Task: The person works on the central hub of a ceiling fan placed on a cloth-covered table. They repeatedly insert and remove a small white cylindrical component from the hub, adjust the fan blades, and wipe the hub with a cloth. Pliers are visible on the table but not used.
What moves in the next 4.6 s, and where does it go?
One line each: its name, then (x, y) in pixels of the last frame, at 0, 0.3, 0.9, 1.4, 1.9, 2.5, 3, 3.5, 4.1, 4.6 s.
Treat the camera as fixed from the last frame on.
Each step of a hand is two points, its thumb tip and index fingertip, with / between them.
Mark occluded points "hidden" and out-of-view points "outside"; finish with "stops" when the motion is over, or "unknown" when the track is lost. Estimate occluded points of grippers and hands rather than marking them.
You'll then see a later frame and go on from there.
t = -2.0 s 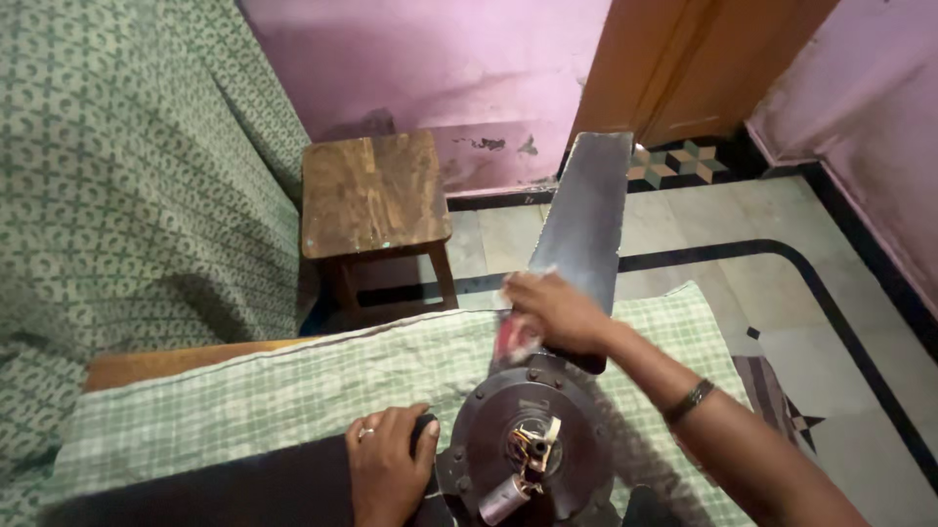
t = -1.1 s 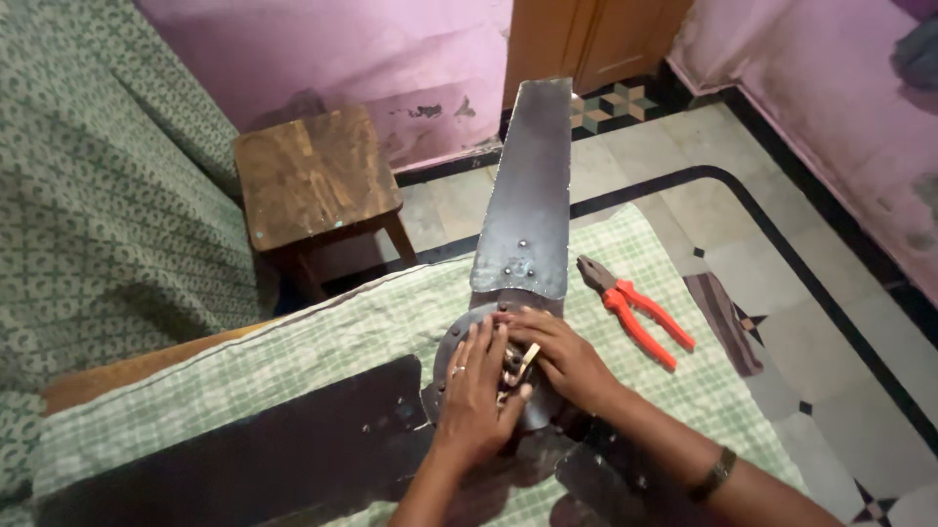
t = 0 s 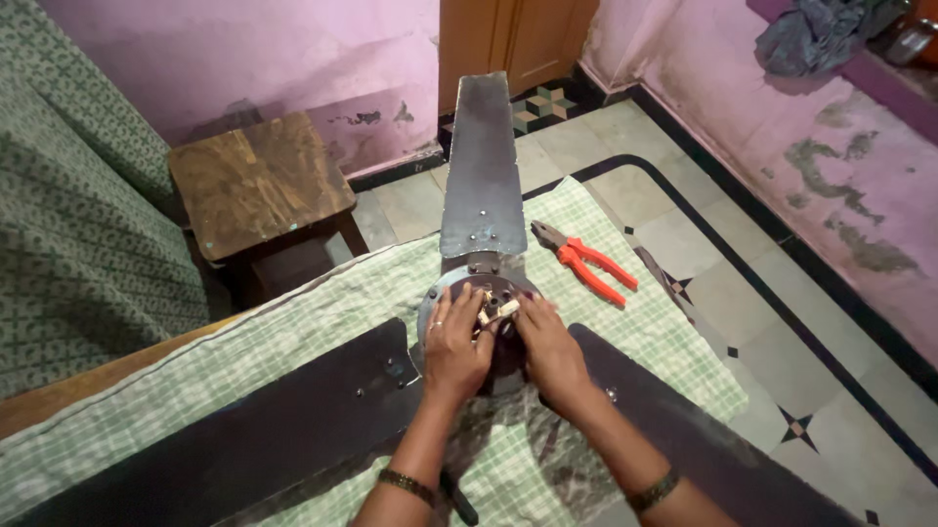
dark three-blade ceiling fan: (485, 324) (486, 327) (493, 331) (500, 335) (504, 336) (497, 331) (489, 333) stops
red cleaning rag: (523, 297) (521, 350) (527, 316) (486, 352) (527, 358) (476, 294) (439, 307) (486, 271) (515, 365) (508, 334)
left hand: (492, 328)/(479, 292) (493, 328)/(478, 294) (473, 331)/(481, 287) (481, 313)/(487, 295) (479, 327)/(479, 304) (491, 345)/(484, 323) (489, 355)/(489, 332) (486, 352)/(483, 328) stops
right hand: (534, 340)/(517, 306) (519, 380)/(498, 362) (530, 349)/(517, 324) (457, 390)/(446, 371) (549, 372)/(540, 361) (474, 294)/(463, 287) (440, 297)/(440, 291) (501, 282)/(496, 273) (516, 381)/(510, 360) (511, 324)/(516, 313)

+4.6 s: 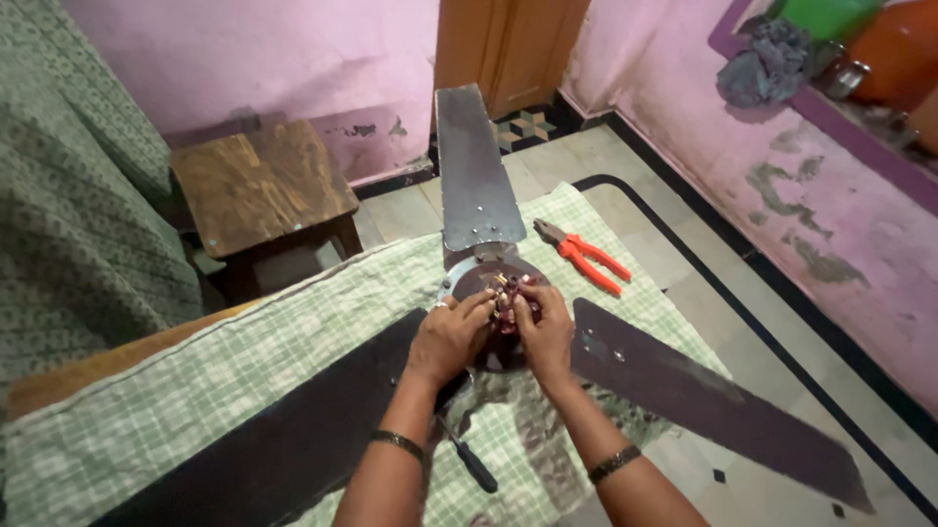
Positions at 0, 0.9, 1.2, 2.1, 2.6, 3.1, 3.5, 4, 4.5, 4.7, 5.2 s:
red cleaning rag: (513, 307) (546, 301) (544, 307) (666, 350) (611, 302) (679, 368) (607, 356) (869, 459) (668, 362) (570, 311) (570, 318)
right hand: (515, 298)/(520, 289) (532, 327)/(532, 314) (541, 328)/(537, 313) (658, 361)/(651, 346) (610, 316)/(603, 311) (676, 390)/(660, 365) (613, 397)/(601, 370) (861, 479)/(849, 464) (679, 366)/(665, 350) (575, 340)/(569, 317) (579, 339)/(572, 325)

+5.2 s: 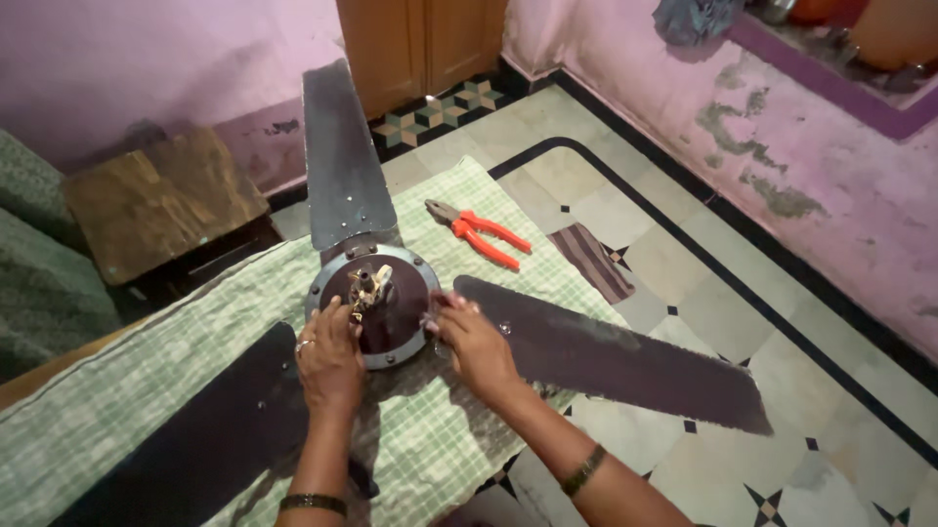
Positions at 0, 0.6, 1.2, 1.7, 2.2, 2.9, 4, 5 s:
dark three-blade ceiling fan: (375, 306) (374, 310) (383, 306) (377, 308) (379, 308) (372, 307) (370, 314) (355, 321)
red cleaning rag: (438, 309) (556, 306) (773, 346) (470, 317) (649, 348) (393, 309) (373, 334) (375, 330)
left hand: (356, 331)/(346, 310) (353, 332)/(343, 311) (357, 332)/(350, 310) (355, 332)/(345, 310) (355, 332)/(345, 311) (348, 330)/(338, 309) (350, 340)/(318, 306) (330, 335)/(326, 319)
right hand: (451, 329)/(439, 315) (555, 313)/(552, 308) (775, 348)/(764, 350) (459, 347)/(471, 316) (634, 361)/(645, 333) (394, 333)/(398, 290) (398, 364)/(372, 329) (386, 325)/(379, 298)

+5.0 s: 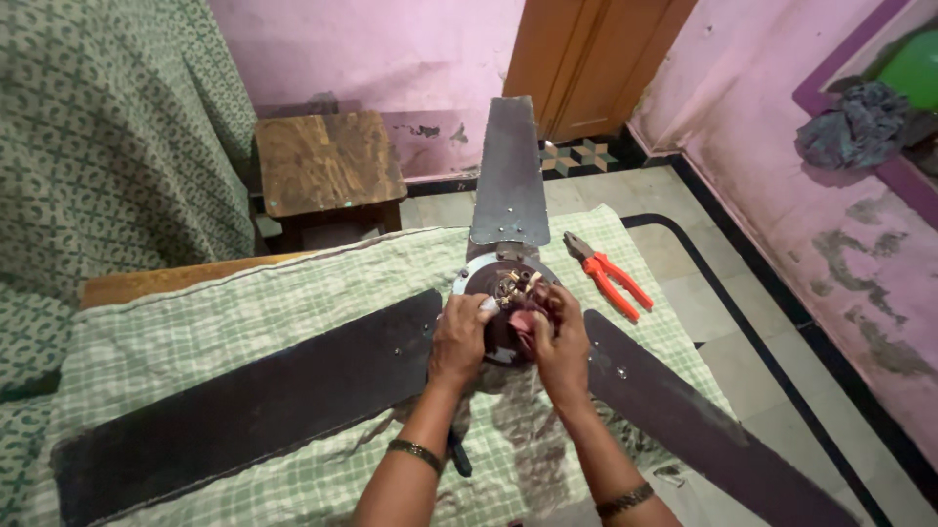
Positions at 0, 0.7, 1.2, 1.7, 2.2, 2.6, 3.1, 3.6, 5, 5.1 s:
red cleaning rag: (528, 321) (497, 341) (497, 339) (493, 346) (494, 336) (523, 326) (499, 339) (499, 331) (527, 200) (505, 269)
right hand: (538, 321)/(542, 295) (498, 322)/(491, 309) (502, 319)/(502, 306) (500, 324)/(501, 313) (499, 321)/(502, 310) (545, 300)/(531, 295) (504, 316)/(504, 307) (514, 323)/(506, 304) (516, 216)/(521, 211) (496, 271)/(499, 265)

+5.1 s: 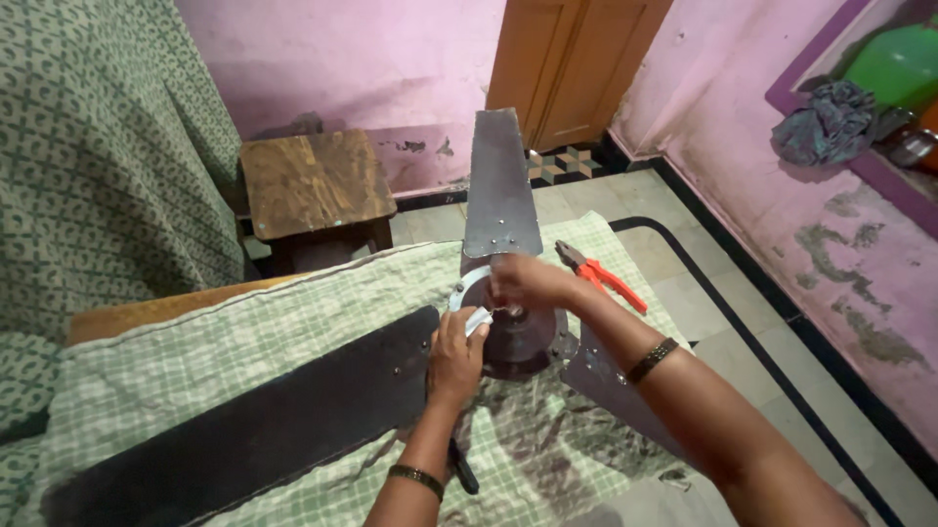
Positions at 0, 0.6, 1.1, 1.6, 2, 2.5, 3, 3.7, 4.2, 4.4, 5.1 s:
red cleaning rag: (503, 283) (497, 279) (526, 285) (528, 301) (553, 309) (525, 318) (539, 338) (605, 330) (541, 334) (535, 336) (540, 342)
left hand: (483, 324)/(474, 307) (483, 325)/(472, 313) (489, 330)/(479, 315) (486, 326)/(477, 313) (485, 324)/(475, 312) (483, 327)/(476, 313) (519, 346)/(514, 320) (516, 321)/(512, 320) (510, 318)/(510, 311) (522, 304)/(519, 295) (500, 347)/(494, 350)
right hand: (494, 285)/(497, 279) (502, 279)/(506, 274) (533, 291)/(518, 269) (534, 287)/(531, 286) (562, 281)/(561, 280) (521, 326)/(529, 305) (572, 331)/(561, 310) (616, 253)/(612, 261) (579, 291)/(585, 285) (558, 336)/(542, 320) (575, 333)/(568, 330)

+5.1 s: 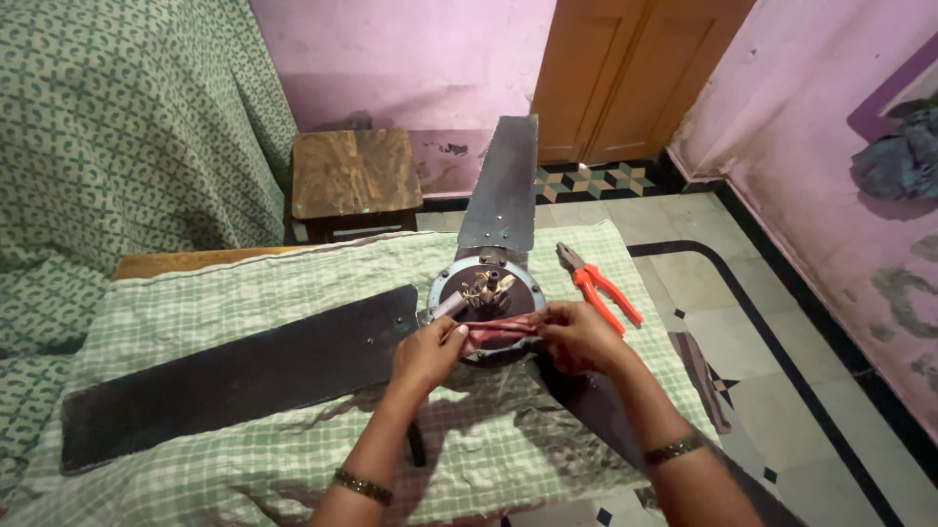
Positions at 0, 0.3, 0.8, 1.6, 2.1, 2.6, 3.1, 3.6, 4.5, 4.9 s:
red cleaning rag: (503, 332) (500, 319) (500, 323) (492, 313) (490, 307) (492, 304) (490, 303) (488, 308) (477, 302) (479, 302)
small white cylindrical capacitor: (447, 306) (447, 306) (447, 306) (447, 306) (457, 289) (467, 273) (503, 262) (490, 257) hidden hidden
left hand: (461, 331)/(459, 334) (463, 325)/(452, 324) (494, 331)/(469, 312) (479, 335)/(468, 306) (460, 296)/(458, 280) (469, 299)/(464, 279) (469, 272)/(470, 246) (480, 287)/(479, 231) (472, 295)/(478, 268) (468, 297)/(473, 270)
right hand: (538, 329)/(533, 325) (537, 308)/(533, 303) (512, 302)/(507, 306) (518, 308)/(521, 298) (514, 308)/(517, 288) (511, 295)/(509, 264) (512, 292)/(507, 281) (499, 299)/(497, 262) (490, 305)/(497, 284) (499, 297)/(501, 278)

